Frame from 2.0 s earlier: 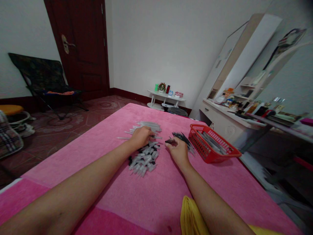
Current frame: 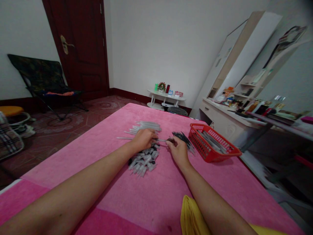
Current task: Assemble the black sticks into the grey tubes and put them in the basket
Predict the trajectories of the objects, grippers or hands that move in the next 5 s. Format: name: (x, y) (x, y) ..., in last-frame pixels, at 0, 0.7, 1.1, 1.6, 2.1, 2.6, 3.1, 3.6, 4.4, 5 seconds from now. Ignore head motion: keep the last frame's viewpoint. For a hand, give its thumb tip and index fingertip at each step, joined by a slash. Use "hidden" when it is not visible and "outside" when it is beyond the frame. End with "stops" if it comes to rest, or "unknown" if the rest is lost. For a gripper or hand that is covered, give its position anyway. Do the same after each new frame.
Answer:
grey pen tube: (156, 140) (157, 140) (156, 139) (156, 140) (157, 139) (156, 140) (153, 132) (152, 127) (155, 132) (157, 133)
translucent pen cap: hidden hidden hidden hidden hidden hidden (157, 154) (164, 144) (166, 142) (166, 145)
left hand: (156, 141)/(156, 141) (157, 141)/(158, 142) (156, 140)/(157, 139) (155, 140)/(158, 140) (155, 140)/(157, 141) (155, 141)/(158, 141) (152, 134)/(154, 133) (157, 127)/(153, 125) (161, 131)/(158, 129) (162, 134)/(156, 132)
right hand: (167, 141)/(167, 144) (168, 139)/(169, 149) (167, 140)/(167, 144) (166, 140)/(167, 146) (167, 139)/(167, 147) (167, 140)/(167, 147) (156, 159)/(154, 155) (164, 144)/(163, 145) (167, 143)/(165, 142) (165, 145)/(167, 149)

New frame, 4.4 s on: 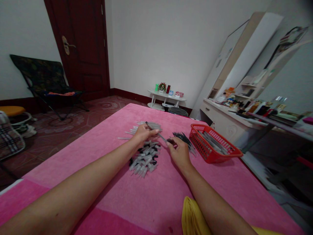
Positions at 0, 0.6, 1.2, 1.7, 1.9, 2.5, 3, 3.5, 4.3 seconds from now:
grey pen tube: (156, 133) (158, 134) (210, 129) hidden hidden hidden hidden hidden hidden
grey pen tube: (125, 138) (125, 138) (132, 136) (137, 134) (139, 134) (150, 132) (152, 135) (152, 135) (142, 119)
black refill stick: hidden hidden hidden (175, 143) (175, 144) (167, 138) (165, 139) (166, 139) hidden
left hand: (162, 131)/(158, 129) (163, 135)/(157, 132) (145, 134)/(146, 133) (137, 141)/(137, 139) (141, 137)/(143, 136) (148, 133)/(152, 133) (151, 137)/(155, 136) (150, 137)/(154, 136) (146, 120)/(146, 118)
right hand: (168, 143)/(166, 143) (166, 146)/(168, 149) (211, 134)/(215, 136) (182, 145)/(183, 142) (182, 149)/(182, 148) (177, 143)/(174, 142) (177, 141)/(173, 141) (178, 141)/(174, 141) (160, 153)/(159, 152)

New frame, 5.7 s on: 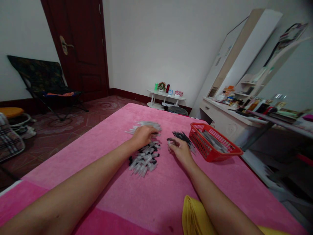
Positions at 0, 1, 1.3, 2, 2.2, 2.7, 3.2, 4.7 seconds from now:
grey pen tube: (154, 133) (154, 134) (155, 135) (157, 139) stops
small pen tip: (168, 142) (163, 146) (164, 145) (167, 143) stops
left hand: (155, 136)/(158, 134) (155, 136)/(159, 135) (156, 137)/(160, 135) (157, 139)/(162, 138) stops
right hand: (170, 145)/(166, 140) (163, 147)/(163, 146) (165, 145)/(166, 144) (167, 143)/(168, 141) stops

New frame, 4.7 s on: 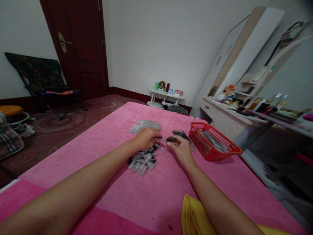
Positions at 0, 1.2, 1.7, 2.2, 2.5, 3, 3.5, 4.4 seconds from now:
grey pen tube: (157, 139) (158, 140) (158, 139) (159, 139) (159, 140) (159, 141) (158, 139) (152, 125)
translucent pen cap: (163, 150) (163, 150) (163, 150) (163, 150) (163, 150) (163, 150) (163, 150) (172, 138)
left hand: (158, 139)/(162, 139) (159, 141)/(162, 141) (160, 140)/(163, 139) (160, 141)/(164, 141) (160, 141)/(164, 142) (160, 142)/(164, 142) (159, 140)/(162, 140) (152, 120)/(146, 114)
right hand: (167, 143)/(167, 140) (167, 143)/(166, 142) (167, 140)/(168, 141) (169, 139)/(168, 146) (168, 140)/(168, 147) (169, 138)/(169, 149) (167, 139)/(166, 148) (171, 136)/(172, 138)

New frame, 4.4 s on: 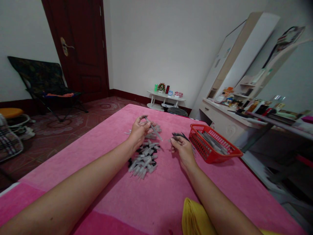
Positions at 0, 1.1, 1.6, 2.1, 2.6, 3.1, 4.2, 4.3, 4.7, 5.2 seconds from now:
grey pen tube: (152, 127) (159, 132) (160, 133) (191, 126) (209, 138) hidden hidden hidden hidden hidden
grey pen tube: hidden hidden hidden hidden hidden hidden (139, 134) (140, 134) (147, 134) (151, 135)
black refill stick: hidden hidden hidden hidden hidden hidden (180, 146) (179, 147) (170, 141) (168, 142)
left hand: (152, 122)/(146, 117) (156, 128)/(152, 126) (160, 128)/(153, 126) (157, 128)/(156, 126) (147, 129)/(149, 128) (147, 139)/(148, 137) (137, 137)/(140, 136) (137, 138)/(140, 135) (146, 135)/(149, 134) (149, 138)/(153, 137)
right hand: (171, 139)/(172, 141) (172, 140)/(173, 140) (173, 142)/(176, 143) (191, 130)/(191, 131) (212, 136)/(212, 133) (198, 135)/(195, 134) (190, 148)/(188, 147) (189, 148)/(187, 148) (178, 145)/(173, 143) (176, 145)/(171, 144)

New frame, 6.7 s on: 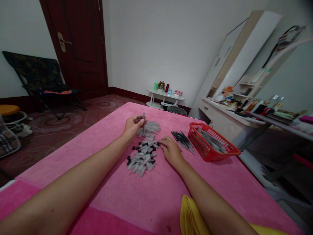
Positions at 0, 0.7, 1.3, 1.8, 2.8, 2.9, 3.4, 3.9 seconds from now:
grey pen tube: (144, 123) (153, 134) (156, 138) (158, 140) stops
small pen tip: (159, 144) (166, 141) stops
left hand: (147, 119)/(145, 118) (153, 134)/(156, 133) (155, 139)/(159, 138) (156, 140)/(160, 140) stops
right hand: (162, 146)/(157, 144) (168, 143)/(165, 140) (167, 143)/(167, 141) (167, 143)/(166, 142) (168, 139)/(167, 147) (169, 139)/(167, 146) (167, 142)/(166, 147) (167, 142)/(167, 147)

